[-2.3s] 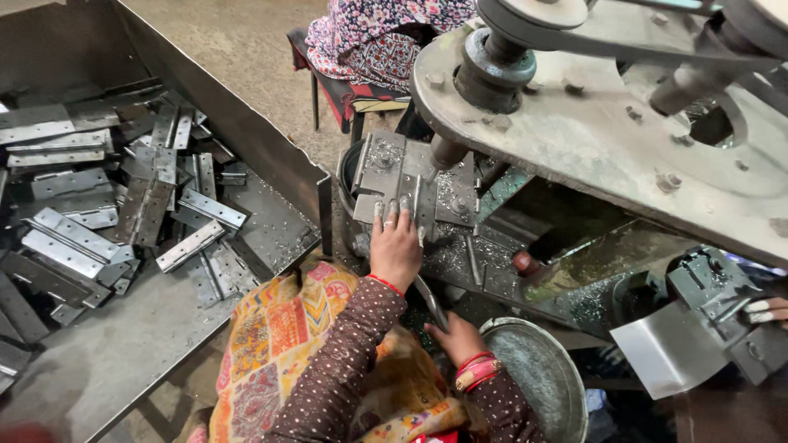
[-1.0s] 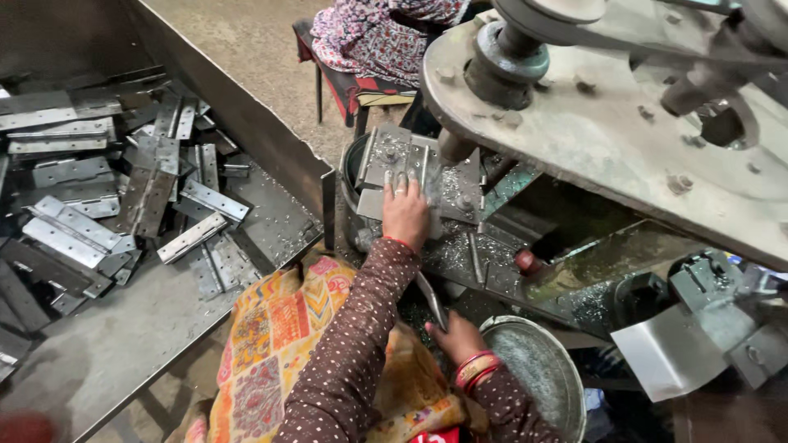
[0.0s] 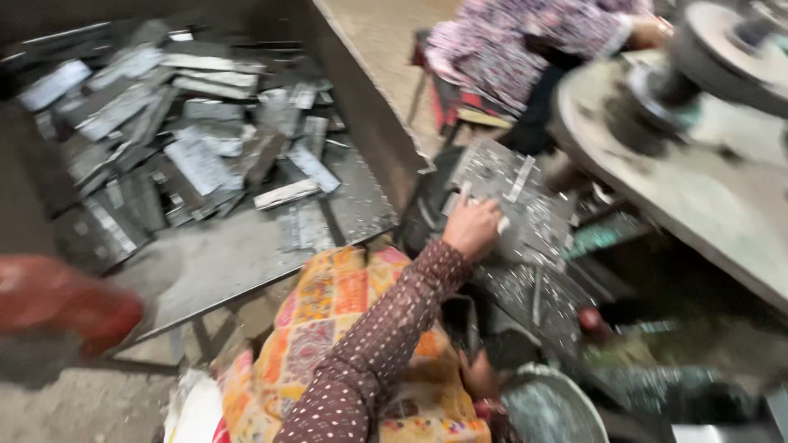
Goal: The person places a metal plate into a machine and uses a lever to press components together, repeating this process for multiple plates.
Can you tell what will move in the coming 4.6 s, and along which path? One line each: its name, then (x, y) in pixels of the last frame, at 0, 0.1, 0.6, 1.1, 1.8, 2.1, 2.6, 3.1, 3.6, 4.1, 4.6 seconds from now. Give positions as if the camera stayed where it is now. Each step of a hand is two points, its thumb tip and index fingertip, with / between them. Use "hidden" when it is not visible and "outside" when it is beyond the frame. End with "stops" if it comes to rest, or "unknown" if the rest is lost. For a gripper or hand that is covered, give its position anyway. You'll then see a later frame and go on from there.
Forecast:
bent metal lever handle: (473, 330) (480, 328) (495, 329) (494, 327) (480, 322) (486, 320) (464, 335) (475, 327) (487, 329) (482, 323) (477, 327)
steel hinge plate: (286, 194) (286, 194) (273, 191) (294, 210) (504, 228) (506, 211) (501, 224) (509, 201) (493, 252) (507, 211) (509, 208)
left hand: (493, 224)/(491, 220) (457, 215)/(460, 202) (281, 196)/(283, 174) (295, 218)/(298, 208) (495, 264)/(488, 239) (501, 249)/(493, 242) (498, 248)/(492, 243) (507, 227)/(500, 213) (491, 301)/(500, 274) (496, 242)/(495, 226) (499, 240)/(494, 225)
right hand: (456, 345)/(474, 350) (467, 349)/(483, 358) (483, 350)/(494, 363) (482, 347)/(493, 358) (469, 347)/(487, 354) (474, 344)/(493, 349) (460, 351)/(475, 352) (468, 346)/(484, 350) (474, 346)/(490, 348) (470, 345)/(491, 351) (467, 348)/(483, 354)

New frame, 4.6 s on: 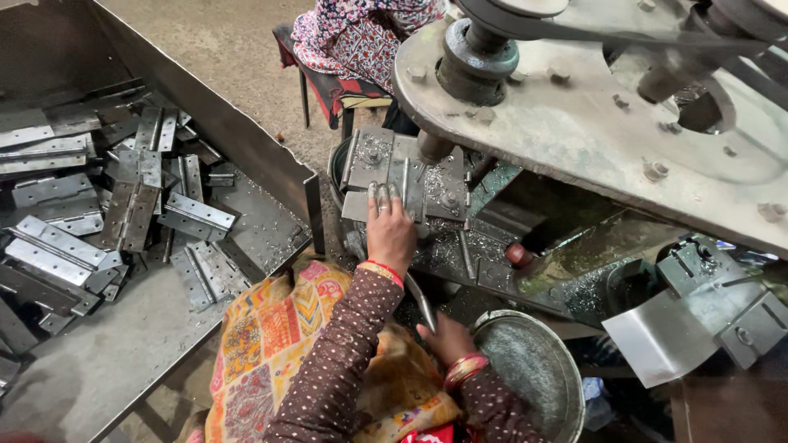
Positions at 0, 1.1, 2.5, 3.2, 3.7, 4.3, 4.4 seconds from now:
steel hinge plate: (403, 187) (402, 178) (408, 225) (398, 202) (402, 200) (401, 184) (400, 183)
left hand: (405, 219)/(398, 206) (402, 209)/(400, 204) (406, 259)/(405, 240) (405, 213)/(378, 195) (411, 222)/(400, 210) (408, 208)/(396, 190) (409, 210)/(397, 194)

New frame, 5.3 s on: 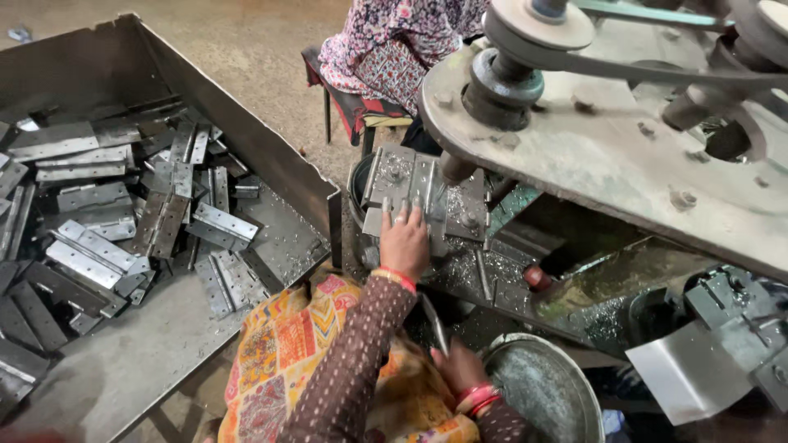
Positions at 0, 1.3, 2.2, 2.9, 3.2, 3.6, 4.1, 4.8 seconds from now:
bent metal lever handle: (435, 324) (453, 314) stops
steel hinge plate: (245, 278) (245, 278) (293, 254) (402, 224) (407, 232) (413, 221) stops
left hand: (423, 227)/(421, 219) (299, 232)/(292, 224) (290, 266)/(293, 246) (402, 264)/(410, 241) (408, 250)/(411, 232) (407, 264)/(417, 237) (412, 254)/(417, 236) (407, 265)/(401, 230)
right hand: (432, 347)/(450, 343) (449, 340)/(466, 344) (448, 339)/(464, 336) stops

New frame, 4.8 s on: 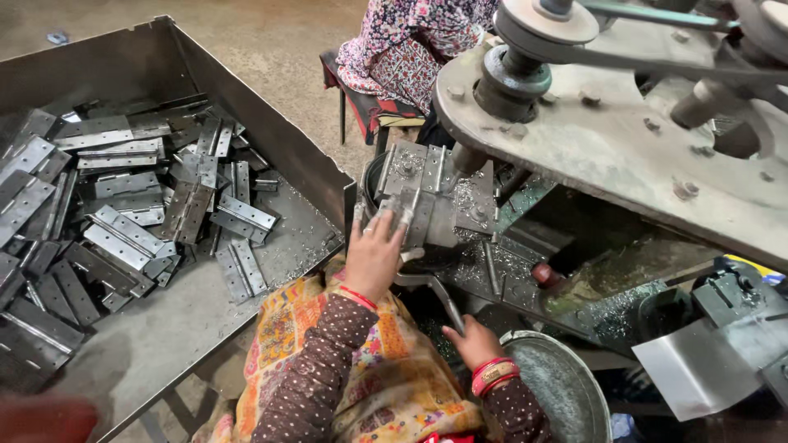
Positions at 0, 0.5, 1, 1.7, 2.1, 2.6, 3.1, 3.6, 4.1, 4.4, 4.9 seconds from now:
bent metal lever handle: (449, 306) (448, 307) (449, 307) (443, 316) (447, 321) (444, 322) (449, 307) (440, 319) (438, 324) (445, 317) (440, 324)
steel hinge plate: (412, 215) (429, 230) (431, 198) (429, 210) (430, 200) (429, 202) (431, 200) (432, 194) (433, 197) (434, 195) (434, 188)
left hand: (411, 253)/(405, 220) (432, 270)/(436, 244) (440, 224)/(428, 210) (430, 237)/(427, 226) (439, 225)/(433, 215) (436, 226)/(427, 214) (436, 231)/(428, 222) (432, 226)/(424, 214) stops
right hand: (444, 328)/(463, 326) (443, 330)/(460, 328) (444, 329)/(464, 326) (440, 336)/(456, 337) (442, 345)/(455, 340) (436, 338)/(453, 341) (443, 329)/(463, 327) (435, 337)/(449, 339) (434, 341)/(451, 332) (441, 340)/(452, 336) (436, 343)/(446, 346)

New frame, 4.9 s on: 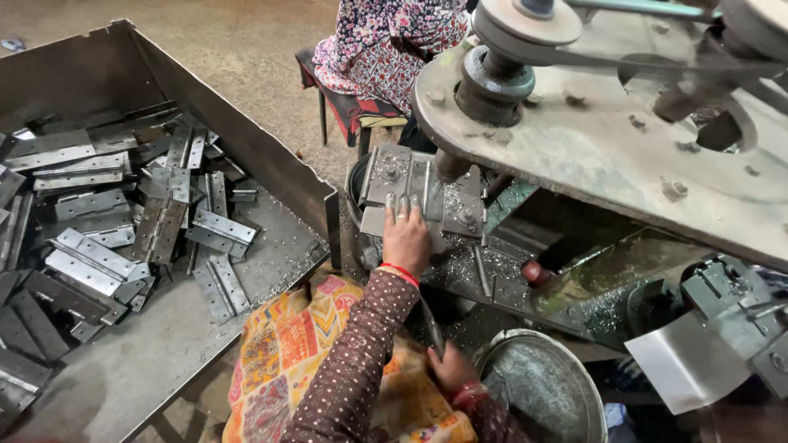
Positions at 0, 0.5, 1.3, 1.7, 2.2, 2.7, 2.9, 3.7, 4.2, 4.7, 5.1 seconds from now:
bent metal lever handle: (432, 329) (429, 330) (439, 318) (441, 314) (441, 312) (435, 315) (433, 320) (431, 328) (431, 328) (451, 312) (453, 314)
steel hinge plate: (421, 193) (420, 180) (434, 223) (418, 216) (422, 213) (421, 210) (420, 196) (421, 191) (418, 180) hidden hidden
steel hinge plate: (222, 288) (222, 288) (222, 288) (222, 288) (222, 288) (222, 288) (222, 288) (222, 288) (222, 288) (222, 288) (221, 264)
left hand: (422, 229)/(417, 219) (418, 207)/(415, 207) (445, 246)/(446, 229) (428, 232)/(400, 208) (425, 241)/(417, 223) (422, 239)/(414, 221) (426, 220)/(416, 209) (423, 230)/(418, 221) (420, 212)/(418, 204) (318, 235)/(311, 223) (240, 280)/(199, 269)
right hand: (429, 348)/(439, 350) (426, 347)/(440, 347) (434, 339)/(451, 341) (436, 339)/(452, 337) (437, 337)/(456, 337) (434, 344)/(453, 347) (431, 342)/(449, 332) (427, 348)/(438, 345) (425, 350)/(437, 348) (444, 335)/(461, 340) (446, 336)/(462, 344)

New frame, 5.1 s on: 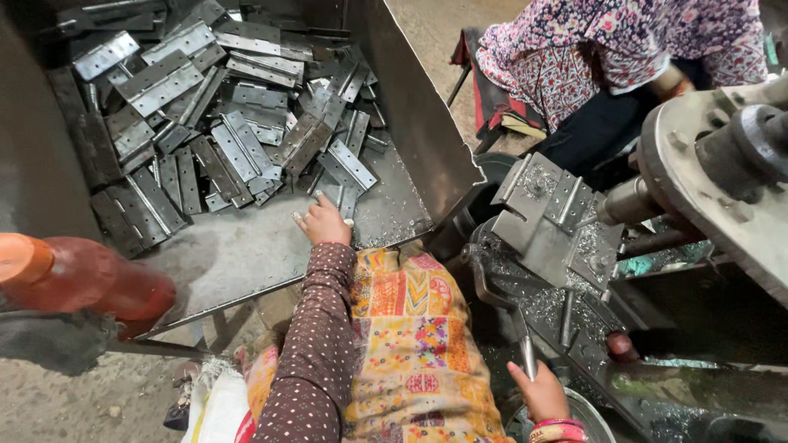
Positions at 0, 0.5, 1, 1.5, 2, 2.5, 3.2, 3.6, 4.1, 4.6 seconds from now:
bent metal lever handle: (526, 347) (521, 350) (516, 345) (511, 342) (489, 349) (497, 342) (494, 351) (503, 342) (505, 347) (499, 352)
steel hinge plate: (337, 199) (339, 206) (547, 247) (561, 249) (561, 239) (565, 226) (566, 224) (566, 222) (574, 219) (576, 210)
left hand: (345, 220)/(318, 195) (333, 222)/(316, 216) (506, 245)/(511, 230) (558, 270)/(541, 252) (546, 260)/(541, 252) (554, 254)/(545, 239) (555, 248)/(549, 236) (549, 252)/(544, 244) (550, 250)/(549, 241) (553, 238)/(551, 230)
right hand: (511, 365)/(521, 379) (507, 367)/(517, 370) (501, 363)/(517, 370) (497, 363)/(514, 372) (479, 364)/(491, 368) (489, 365)/(508, 364) (483, 368)/(494, 374) (493, 364)/(506, 371) (495, 373)/(511, 377) (489, 371)/(501, 377)

